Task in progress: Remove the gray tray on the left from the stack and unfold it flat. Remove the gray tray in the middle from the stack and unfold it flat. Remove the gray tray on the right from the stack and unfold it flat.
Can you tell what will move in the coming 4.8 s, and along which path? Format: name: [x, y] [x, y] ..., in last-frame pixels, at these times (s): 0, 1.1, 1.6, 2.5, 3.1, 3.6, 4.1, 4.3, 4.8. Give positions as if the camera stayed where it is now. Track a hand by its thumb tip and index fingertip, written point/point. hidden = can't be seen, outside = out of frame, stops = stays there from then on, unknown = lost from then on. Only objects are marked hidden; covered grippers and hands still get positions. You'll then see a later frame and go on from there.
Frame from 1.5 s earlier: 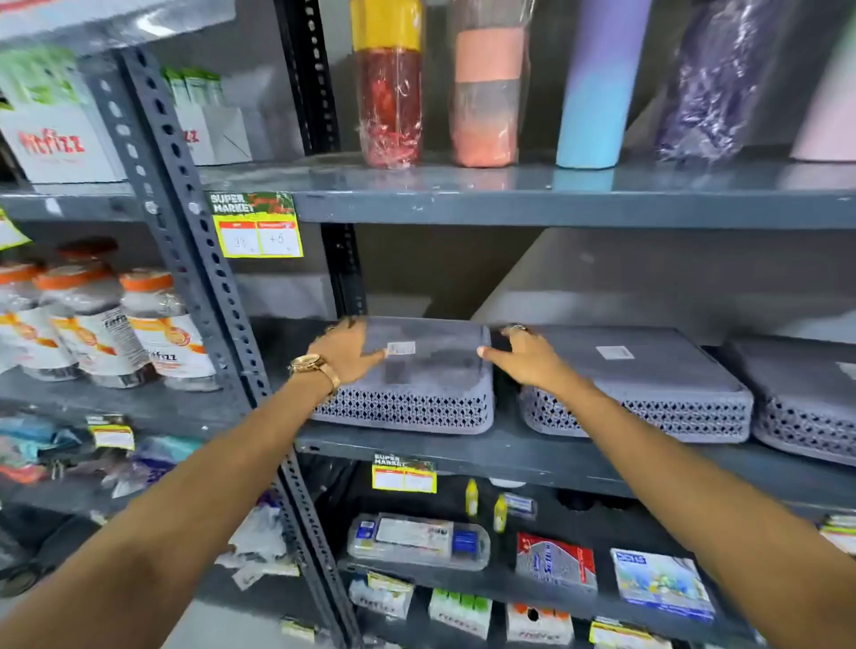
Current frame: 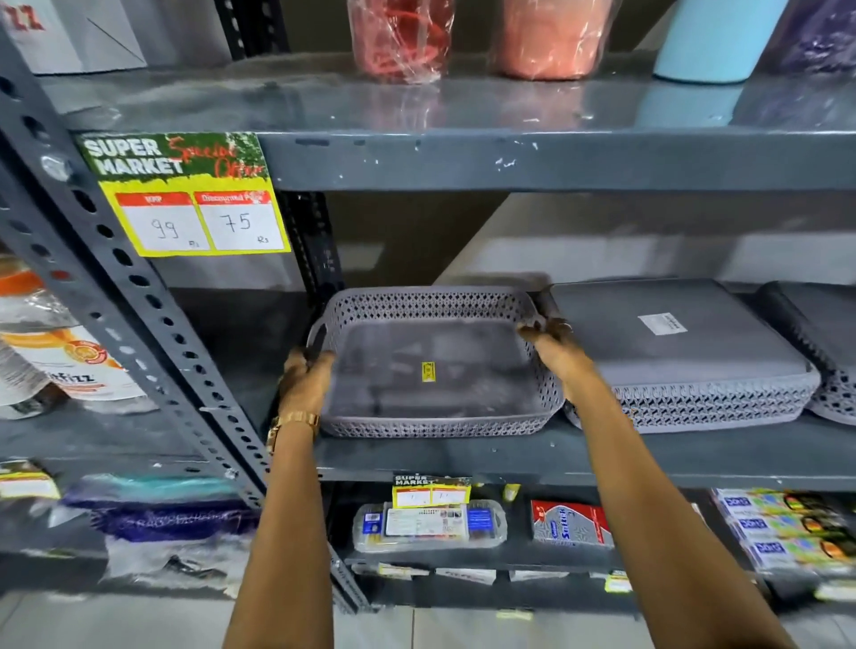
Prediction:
gray perforated plastic tray: [431, 364] [409, 363] stops
gray perforated plastic tray: [675, 351] [683, 354] [728, 311] [718, 363] stops
gray perforated plastic tray: [819, 345] [819, 345] [819, 345] [819, 345] outside outside outside outside outside
left hand: [332, 351]/[324, 357] [644, 290]/[569, 303] [597, 272]/[603, 292] [819, 325]/[797, 317] outside/[821, 302] outside [845, 361]/[829, 339] outside/[836, 358] [648, 377]/[616, 351]
right hand: [512, 323]/[529, 304] [772, 295]/[772, 315] outside/[820, 293] outside outside unknown

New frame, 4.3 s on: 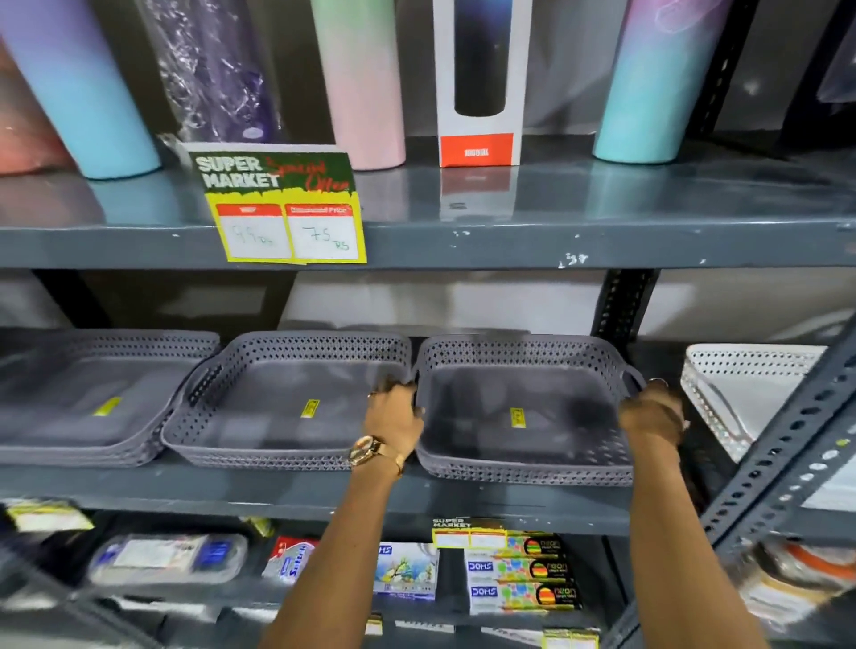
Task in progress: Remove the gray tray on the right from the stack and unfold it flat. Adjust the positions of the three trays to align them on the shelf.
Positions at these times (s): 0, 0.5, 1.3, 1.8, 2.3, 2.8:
gray perforated plastic tray: [294, 400] [287, 403] [305, 377] [296, 402] [281, 428] [284, 424]
gray perforated plastic tray: [524, 408] [486, 418] stops
left hand: [416, 409]/[415, 397] [198, 411]/[187, 387] [201, 388]/[206, 370] [183, 414]/[187, 382] [158, 443]/[165, 405] [161, 438]/[168, 404]
right hand: [628, 402]/[648, 398] [366, 406]/[406, 407] [405, 394]/[418, 390] [401, 422]/[418, 424] [395, 456]/[410, 450] [401, 449]/[415, 442]

